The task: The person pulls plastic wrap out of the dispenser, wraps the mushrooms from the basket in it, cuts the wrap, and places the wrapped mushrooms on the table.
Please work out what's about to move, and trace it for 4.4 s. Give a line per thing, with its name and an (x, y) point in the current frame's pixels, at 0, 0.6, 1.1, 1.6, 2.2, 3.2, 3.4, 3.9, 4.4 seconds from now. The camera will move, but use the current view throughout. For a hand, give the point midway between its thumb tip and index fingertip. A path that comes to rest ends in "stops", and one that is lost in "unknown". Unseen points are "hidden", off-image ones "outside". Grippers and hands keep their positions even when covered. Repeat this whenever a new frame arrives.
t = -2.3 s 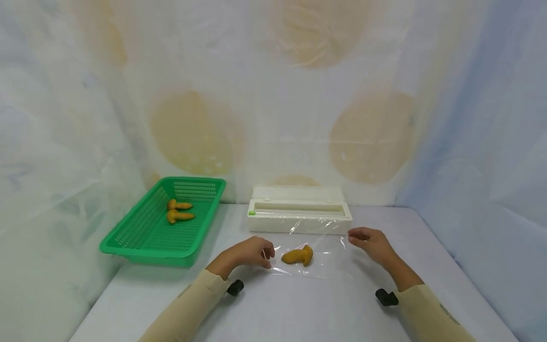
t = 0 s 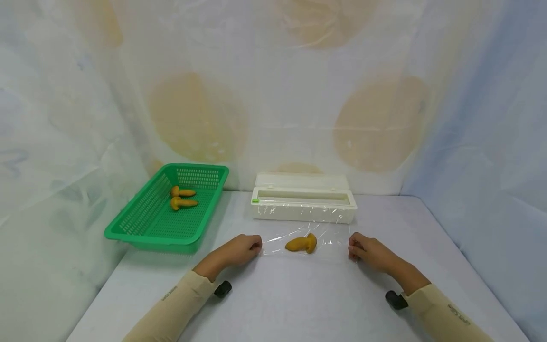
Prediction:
yellow-brown mushroom: (302, 244) (302, 244) (301, 241) (301, 239) (301, 240) (302, 238) (302, 236) (302, 227) (302, 220)
clear plastic wrap sheet: (304, 237) (303, 236) (304, 233) (302, 232) (301, 231) (299, 230) (300, 228) (299, 223) (298, 217)
left hand: (264, 252) (264, 246) (267, 237) (265, 236) (264, 237) (266, 237) (265, 235) (263, 229) (266, 220)
right hand: (353, 252) (351, 255) (350, 241) (347, 239) (343, 242) (339, 245) (339, 242) (338, 232) (340, 225)

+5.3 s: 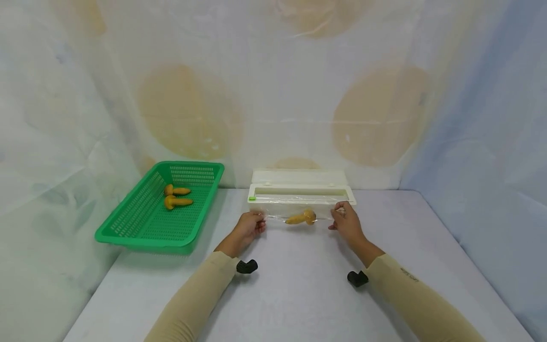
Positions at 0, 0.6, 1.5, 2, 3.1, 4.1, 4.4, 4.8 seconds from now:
clear plastic wrap sheet: (298, 215) (298, 215) (293, 214) (294, 214) (296, 216) (285, 213) stops
left hand: (268, 216) (270, 214) (273, 213) (282, 218) (278, 218) (259, 208) (261, 199) (264, 199)
right hand: (337, 211) (326, 223) (318, 218) (318, 218) (320, 222) (309, 197) (290, 197) (283, 198)

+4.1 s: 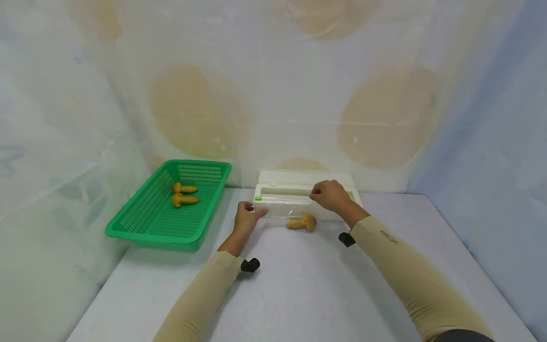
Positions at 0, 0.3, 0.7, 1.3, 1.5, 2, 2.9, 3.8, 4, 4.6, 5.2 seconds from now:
right hand: (315, 198) (295, 198) (289, 199) (273, 201) (269, 202) (265, 201) (265, 199) (278, 200) (283, 199) (306, 200) (327, 201)

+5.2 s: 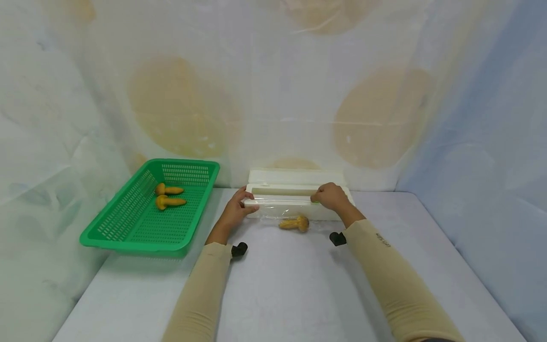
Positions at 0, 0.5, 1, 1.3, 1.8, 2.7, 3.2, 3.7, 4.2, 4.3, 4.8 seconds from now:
clear plastic wrap sheet: (294, 219) (294, 219) (294, 219) (294, 219) (294, 219) (312, 226) (320, 230) (318, 234) (312, 228) (311, 230) (312, 238)
left hand: (259, 204) (259, 204) (259, 204) (259, 205) (259, 205) (258, 202) (258, 211) (269, 216) (275, 218) (274, 220) (279, 228)
right hand: (320, 201) (329, 202) (337, 200) (351, 203) (352, 204) (344, 209) (342, 214) (312, 217) (310, 217) (311, 220) (306, 234)

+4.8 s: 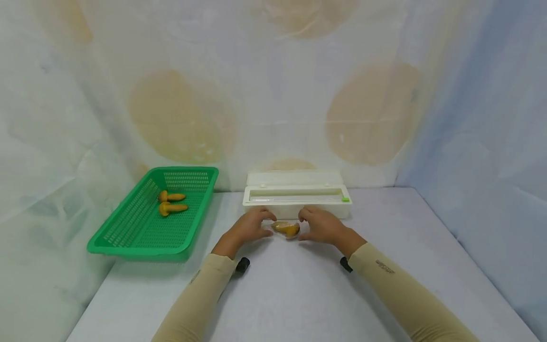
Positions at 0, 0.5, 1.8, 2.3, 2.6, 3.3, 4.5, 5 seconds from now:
yellow-brown mushroom: (288, 229) (286, 226) (288, 233) (284, 234) (284, 232) (285, 231) (287, 209) (291, 211)
clear plastic wrap sheet: (287, 229) (284, 226) (287, 229) (284, 234) (284, 232) (285, 230) (286, 209) (289, 211)
left hand: (278, 229) (280, 226) (288, 231) (285, 233) (286, 230) (288, 224) (286, 209) (290, 212)
right hand: (304, 233) (295, 230) (296, 219) (294, 244) (294, 243) (299, 228) (307, 204) (302, 208)

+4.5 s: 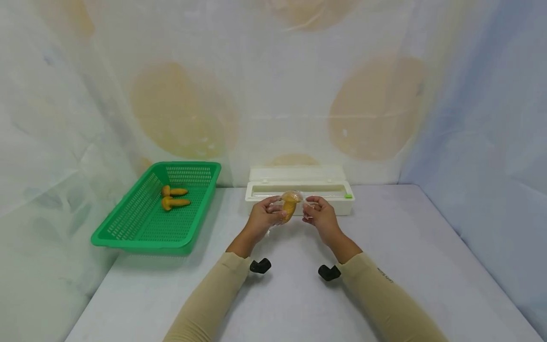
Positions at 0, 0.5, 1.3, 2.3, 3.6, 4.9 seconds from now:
yellow-brown mushroom: (289, 205) (293, 208) (293, 216) (301, 211) (294, 214) (298, 207)
clear plastic wrap sheet: (288, 205) (291, 208) (291, 216) (300, 211) (292, 213) (298, 206)
left hand: (289, 206) (293, 209) (294, 216) (308, 219) (287, 208) (299, 210)
right hand: (310, 201) (304, 205) (299, 212) (307, 207) (299, 212) (303, 207)

